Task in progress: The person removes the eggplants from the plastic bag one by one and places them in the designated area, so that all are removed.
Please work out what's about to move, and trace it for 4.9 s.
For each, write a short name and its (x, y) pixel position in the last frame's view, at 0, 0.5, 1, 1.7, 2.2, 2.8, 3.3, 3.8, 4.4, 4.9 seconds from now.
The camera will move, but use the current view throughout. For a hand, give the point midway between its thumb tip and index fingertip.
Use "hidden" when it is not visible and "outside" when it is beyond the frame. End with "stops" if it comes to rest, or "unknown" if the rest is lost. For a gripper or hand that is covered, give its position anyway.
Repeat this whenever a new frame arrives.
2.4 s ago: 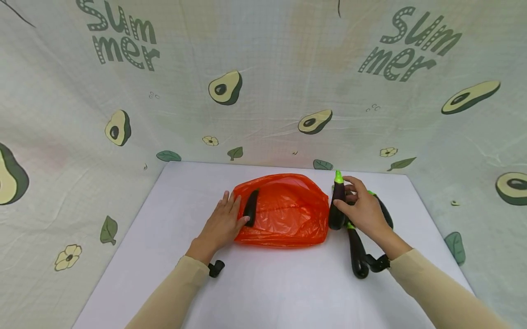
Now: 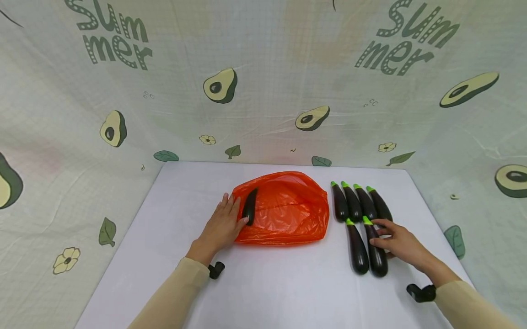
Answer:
dark purple eggplant with green stem: (375, 249) (374, 249) (375, 247) (362, 246) stops
right hand: (376, 234) (373, 235) (374, 235) (380, 230) (363, 212) (320, 192) (276, 188) (255, 192) (250, 194) (253, 196)

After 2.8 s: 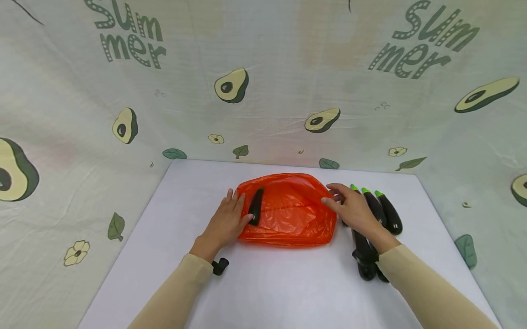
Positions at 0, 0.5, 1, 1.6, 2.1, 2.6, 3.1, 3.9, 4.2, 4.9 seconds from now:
dark purple eggplant with green stem: (256, 206) (256, 206) (256, 206) (255, 205) (258, 205) (265, 207) (272, 207) (284, 203) (288, 203) (297, 202)
right hand: (328, 195) (283, 190) (263, 192) (257, 194) (260, 197) (266, 198) (274, 194) (287, 192) (291, 191) (300, 189)

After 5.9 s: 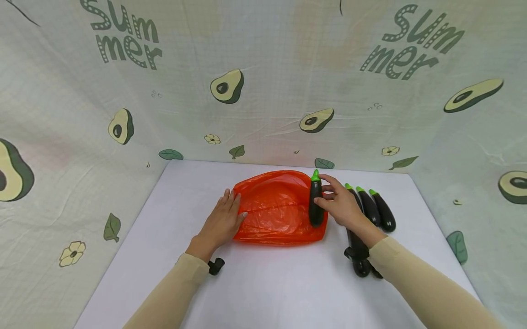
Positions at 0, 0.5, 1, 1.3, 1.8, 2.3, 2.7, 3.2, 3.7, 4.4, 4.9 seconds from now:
dark purple eggplant with green stem: (316, 199) (330, 201) (347, 203) (361, 207) (388, 216) (403, 231) (405, 247) (401, 255) (397, 256) stops
right hand: (321, 188) (335, 189) (352, 191) (366, 194) (393, 202) (408, 217) (406, 232) (400, 240) (396, 241) stops

